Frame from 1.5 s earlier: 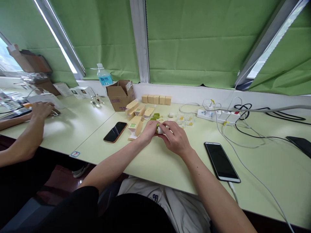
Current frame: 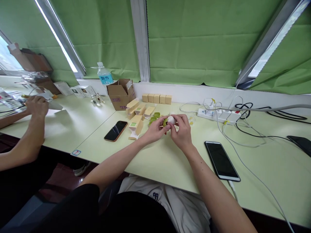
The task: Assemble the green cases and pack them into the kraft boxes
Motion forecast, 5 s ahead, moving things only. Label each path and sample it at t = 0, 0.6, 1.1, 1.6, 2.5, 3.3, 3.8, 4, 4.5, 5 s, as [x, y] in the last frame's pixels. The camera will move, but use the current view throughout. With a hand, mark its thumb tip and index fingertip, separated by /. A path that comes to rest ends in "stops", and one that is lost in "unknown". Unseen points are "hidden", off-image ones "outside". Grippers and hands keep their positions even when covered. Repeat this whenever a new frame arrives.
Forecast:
green plastic case: [165, 122] [160, 117] [163, 119] [166, 121] [171, 123] [169, 121] [168, 121] [168, 122] [169, 121] [168, 124]
white cylindrical roll: [171, 120] [172, 137] stops
left hand: [170, 124]/[171, 119] [165, 122]/[162, 113] [166, 124]/[164, 115] [169, 127]/[168, 117] [172, 129]/[171, 118] [165, 122]/[165, 120] [168, 122]/[164, 123] [167, 123]/[164, 123] [169, 127]/[168, 114] [171, 130]/[171, 119]
right hand: [170, 122]/[169, 117] [174, 140]/[173, 137] [174, 142]/[172, 136] [187, 119]/[184, 120] [174, 123]/[171, 124] [172, 121]/[170, 122] [163, 128]/[168, 117] [163, 128]/[167, 117] [167, 126]/[169, 114] [171, 123]/[170, 124]

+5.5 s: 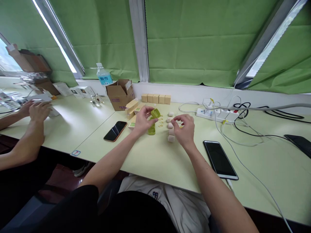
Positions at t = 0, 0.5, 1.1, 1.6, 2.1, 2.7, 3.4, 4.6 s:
green plastic case: [155, 114] [151, 119] [153, 134] [152, 137] stops
small kraft box: [168, 99] [168, 99] [168, 99] [168, 99] [168, 99] [168, 99] [169, 99] [171, 121]
left hand: [160, 120]/[155, 110] [154, 124]/[151, 114] [154, 138]/[154, 130] [154, 142]/[152, 134] [159, 107]/[162, 100] [167, 107]/[169, 97] [169, 106]/[169, 97] [168, 117]/[166, 112]
right hand: [173, 120]/[171, 121] [164, 126]/[164, 124] [179, 123]/[177, 127] [180, 124]/[178, 127] [181, 124]/[179, 126] [180, 124]/[178, 124] [180, 125]/[178, 123] [167, 127]/[171, 113]

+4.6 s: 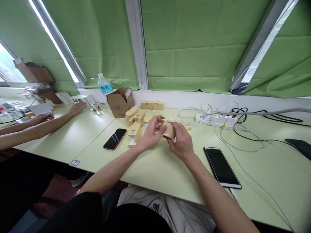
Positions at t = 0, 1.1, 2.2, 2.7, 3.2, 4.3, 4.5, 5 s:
small kraft box: [169, 130] [172, 130] [169, 130] [184, 124] [181, 120] [173, 125] [172, 125] [167, 126]
green plastic case: hidden hidden hidden [157, 129] [167, 158] stops
clear plastic lid with yellow dot: hidden hidden hidden [159, 134] [167, 163] stops
left hand: [167, 125]/[164, 120] [157, 130]/[164, 127] unknown
right hand: [166, 134]/[169, 121] [170, 134]/[172, 123] [170, 133]/[169, 121] [180, 127]/[189, 119] [181, 122]/[182, 120] [175, 127]/[168, 122] [174, 128]/[168, 122] [169, 132]/[169, 124]

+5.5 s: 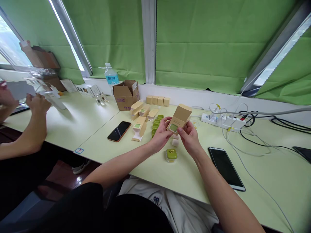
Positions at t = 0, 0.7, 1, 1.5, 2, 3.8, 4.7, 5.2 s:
small kraft box: [178, 120] [175, 122] [181, 122] [183, 121] [183, 122] [145, 108] [148, 107] [148, 107]
green plastic case: [172, 153] [172, 153] [172, 153] [172, 153] [172, 153] [172, 153] [173, 147] [173, 127]
clear plastic lid with yellow dot: [171, 159] [171, 159] [171, 159] [171, 159] [171, 159] [171, 159] [175, 142] [177, 132]
left hand: [174, 135]/[171, 119] [172, 137]/[172, 122] [172, 139]/[173, 124] [175, 136]/[175, 122] [173, 132]/[175, 129] [147, 104]/[142, 105] [176, 154]/[177, 143] [175, 122]/[174, 126]
right hand: [178, 127]/[178, 120] [174, 128]/[178, 120] [185, 121]/[181, 119] [185, 119]/[181, 119] [186, 119]/[183, 120] [181, 121]/[179, 122] [186, 122]/[184, 122] [169, 132]/[172, 118]

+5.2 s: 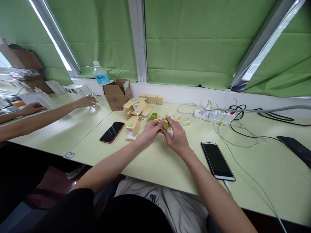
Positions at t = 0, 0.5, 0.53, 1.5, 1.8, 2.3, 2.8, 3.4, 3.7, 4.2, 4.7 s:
green plastic case: [165, 125] [155, 120] [154, 120] [157, 124] [157, 129] [162, 126] [160, 126] [161, 125] [162, 125] [155, 119] [158, 122]
white cylindrical roll: hidden [160, 121] [158, 121] [160, 124] [160, 131] [166, 127] [164, 127] [166, 124] [174, 119] [167, 141] [168, 146]
clear plastic lid with yellow dot: [170, 129] [169, 125] [171, 125] [179, 123] hidden hidden hidden hidden hidden hidden hidden
left hand: [166, 119]/[167, 124] [155, 116]/[158, 117] [153, 115]/[157, 117] [157, 120]/[161, 123] [161, 124]/[161, 127] [165, 126]/[167, 121] [159, 125]/[162, 127] [167, 126]/[167, 123] [167, 130]/[165, 124] [160, 124]/[156, 116] [162, 127]/[160, 119]
right hand: [162, 130]/[164, 116] [167, 128]/[167, 117] [170, 127]/[170, 116] [176, 125]/[174, 115] [164, 132]/[155, 126] [165, 130]/[163, 121] [164, 130]/[160, 124] [165, 128]/[165, 123] [173, 120]/[174, 116] [168, 144]/[167, 141] [169, 151]/[169, 142]

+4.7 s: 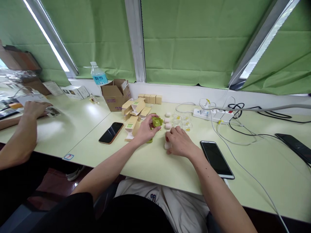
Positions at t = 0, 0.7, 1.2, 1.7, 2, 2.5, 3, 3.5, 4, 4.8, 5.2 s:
green plastic case: [157, 122] [162, 126] [162, 129] [162, 128] [162, 128] [163, 127] [150, 115] [147, 113] [156, 108] [152, 112] hidden
left hand: [161, 127]/[158, 118] [165, 132]/[164, 122] [168, 135]/[168, 123] [167, 135]/[168, 124] [168, 135]/[168, 124] [165, 132]/[165, 124] [156, 121]/[149, 111] [150, 116]/[147, 109] [156, 111]/[157, 105] [156, 106]/[156, 97] [160, 104]/[161, 95]
right hand: [168, 151]/[168, 142] [176, 124]/[173, 125] [167, 127]/[164, 130] [167, 127]/[164, 128] [168, 127]/[165, 132] [171, 126]/[169, 126] [163, 129]/[162, 129] [171, 125]/[169, 128] [176, 127]/[173, 129] [175, 128]/[173, 131] [174, 129]/[173, 132]

